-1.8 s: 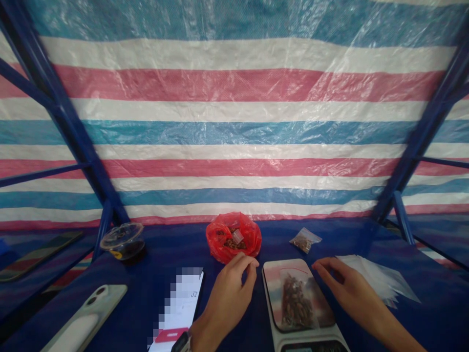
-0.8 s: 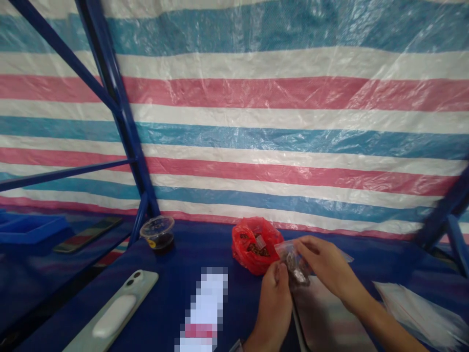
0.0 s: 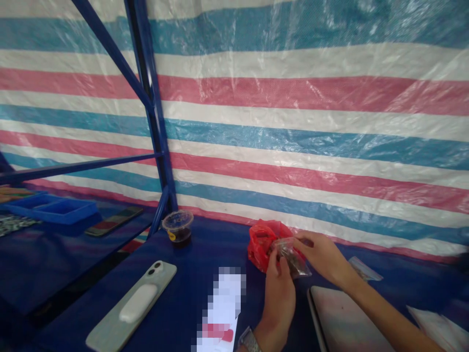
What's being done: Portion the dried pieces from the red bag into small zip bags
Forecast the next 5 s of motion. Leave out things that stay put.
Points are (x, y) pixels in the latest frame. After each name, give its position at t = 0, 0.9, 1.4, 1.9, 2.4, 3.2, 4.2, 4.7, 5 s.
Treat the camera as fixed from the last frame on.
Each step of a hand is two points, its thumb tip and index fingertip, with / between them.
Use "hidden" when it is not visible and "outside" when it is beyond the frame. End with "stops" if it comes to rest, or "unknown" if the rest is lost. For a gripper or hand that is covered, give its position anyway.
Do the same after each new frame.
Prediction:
small clear zip bag of dried pieces: (292, 258) (357, 330) (357, 330) (357, 330) (357, 330) (301, 265) (296, 255) (358, 329) (353, 325)
left hand: (286, 249)/(284, 244) (312, 275)/(319, 275) (304, 267)/(311, 274) (302, 267)/(309, 274) (305, 271)/(313, 280) (303, 256)/(301, 268) (295, 264)/(284, 238) (322, 284)/(320, 261) (307, 274)/(310, 264)
right hand: (292, 237)/(289, 248) (390, 302)/(378, 309) (440, 302)/(417, 301) (421, 299)/(399, 299) (379, 303)/(379, 324) (297, 240)/(299, 253) (312, 250)/(310, 262) (378, 307)/(376, 329) (393, 313)/(381, 316)

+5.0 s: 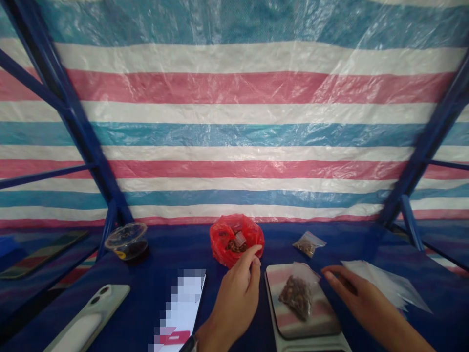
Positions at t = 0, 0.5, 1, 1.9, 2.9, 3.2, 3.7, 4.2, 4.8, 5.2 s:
small clear zip bag of dried pieces: (298, 292) (298, 292) (298, 292) (287, 271) (286, 284) (288, 288) (285, 292) (288, 303) (298, 245) (298, 243)
left hand: (256, 259)/(262, 249) (252, 258)/(259, 248) (246, 262)/(253, 246) (275, 264)/(277, 256) (285, 266)/(287, 274) (288, 268)/(290, 277) (284, 274)/(282, 282) (286, 276)/(292, 296) (251, 255)/(257, 243) (253, 257)/(263, 256)
right hand: (325, 272)/(320, 277) (341, 262)/(332, 265) (335, 263)/(326, 266) (296, 266)/(293, 274) (291, 269)/(291, 279) (288, 271)/(288, 280) (288, 277)/(288, 289) (292, 281)/(295, 295) (308, 229)/(306, 230) (364, 257)/(364, 257)

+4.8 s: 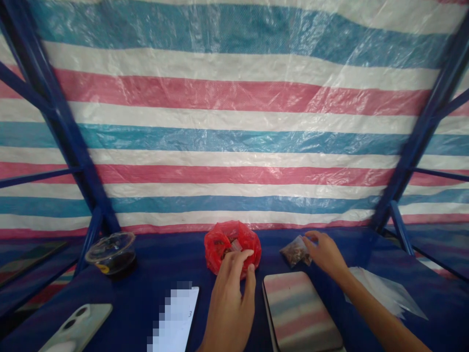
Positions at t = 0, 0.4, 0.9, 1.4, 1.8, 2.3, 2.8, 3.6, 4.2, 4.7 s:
small clear zip bag: hidden hidden (374, 284) (294, 326) (244, 281) (246, 286) (261, 294) (265, 291) (264, 289) (269, 295)
left hand: (249, 264)/(254, 252) (251, 267)/(261, 265) (252, 279)/(265, 284) (304, 327)/(288, 267) (257, 286)/(244, 251) (259, 292)/(245, 248) (257, 315)/(268, 257) (272, 309)/(261, 259) (274, 309)/(266, 264) (277, 316)/(275, 283)
right hand: (305, 235)/(303, 236) (360, 263)/(360, 263) (371, 268)/(364, 266) (284, 288)/(275, 287) (287, 260)/(284, 266) (299, 254)/(294, 256) (259, 297)/(262, 289) (258, 278)/(272, 298) (265, 275)/(278, 297) (272, 289)/(275, 292)

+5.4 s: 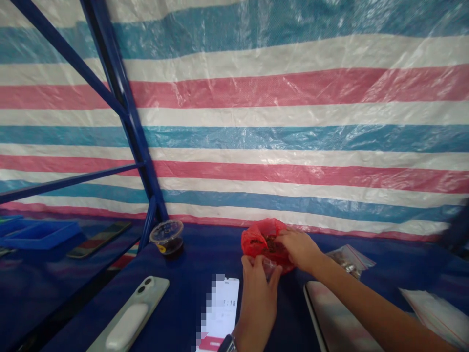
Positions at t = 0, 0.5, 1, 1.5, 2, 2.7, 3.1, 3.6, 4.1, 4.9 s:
small clear zip bag: (268, 268) (268, 261) (263, 260) (259, 260) (257, 258) (276, 267) (283, 273) (290, 276) (290, 275) (288, 280)
small clear plastic scoop cup: hidden hidden hidden (280, 248) (276, 246) (292, 261) (303, 268) (317, 268) (308, 267) (305, 269)
left hand: (273, 265)/(272, 263) (272, 247)/(269, 250) (266, 237)/(266, 243) (259, 236)/(264, 241) (258, 235)/(258, 238) (283, 277)/(280, 248) (295, 283)/(291, 255) (304, 290)/(298, 254) (309, 286)/(303, 256) (298, 276)/(298, 258)
right hand: (286, 248)/(274, 244) (277, 232)/(273, 236) unknown

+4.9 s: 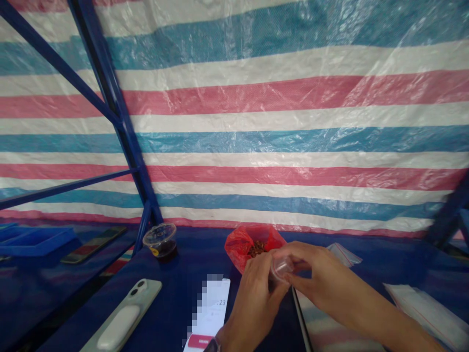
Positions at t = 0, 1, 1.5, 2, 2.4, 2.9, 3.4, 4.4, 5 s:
small clear zip bag: (273, 278) (249, 271) (250, 269) (252, 267) (253, 266) (266, 274) (266, 271) (245, 262) (279, 287)
small clear plastic scoop cup: (283, 266) (272, 258) (269, 256) (268, 254) (267, 249) (275, 265) (275, 263) (266, 254) (266, 254)
left hand: (283, 274)/(284, 256) (260, 251)/(261, 268) unknown
right hand: (282, 268)/(267, 261) (270, 242)/(260, 246) (279, 254)/(263, 255) (272, 263)/(257, 256) (268, 255)/(266, 245) (284, 272)/(269, 263) (283, 262)/(262, 259) (278, 338)/(279, 333) (300, 283)/(296, 291)

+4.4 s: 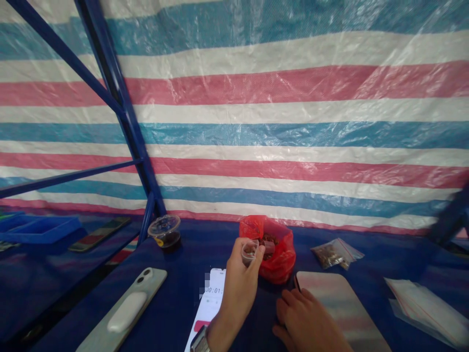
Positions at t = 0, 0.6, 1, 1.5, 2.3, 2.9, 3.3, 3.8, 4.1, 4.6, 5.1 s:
small clear zip bag: (250, 253) (284, 279) (297, 275) (334, 301) (253, 255) (250, 250) (269, 256) (274, 264) (262, 257) (280, 271) (326, 291)
small clear plastic scoop cup: (269, 247) (269, 247) (269, 247) (269, 247) (267, 244) (265, 241) (284, 247) (281, 253) (275, 231) (272, 236) (269, 242)
left hand: (261, 243)/(258, 247) (294, 279)/(290, 279) (315, 286)/(305, 271) (328, 291)/(321, 265) (262, 261)/(261, 255) (255, 259)/(253, 250) (268, 264)/(272, 254) (282, 261)/(279, 255) (270, 255)/(268, 251) (291, 270)/(284, 254) (341, 319)/(318, 263)
right hand: (280, 325)/(281, 322) (304, 275)/(300, 282) (309, 285)/(301, 284) (334, 283)/(331, 284) (271, 239)/(265, 238) (270, 242)/(263, 239) (287, 252)/(276, 244) (291, 255)/(265, 250) (275, 238)/(266, 225) (286, 259)/(280, 259) (345, 284)/(336, 275)

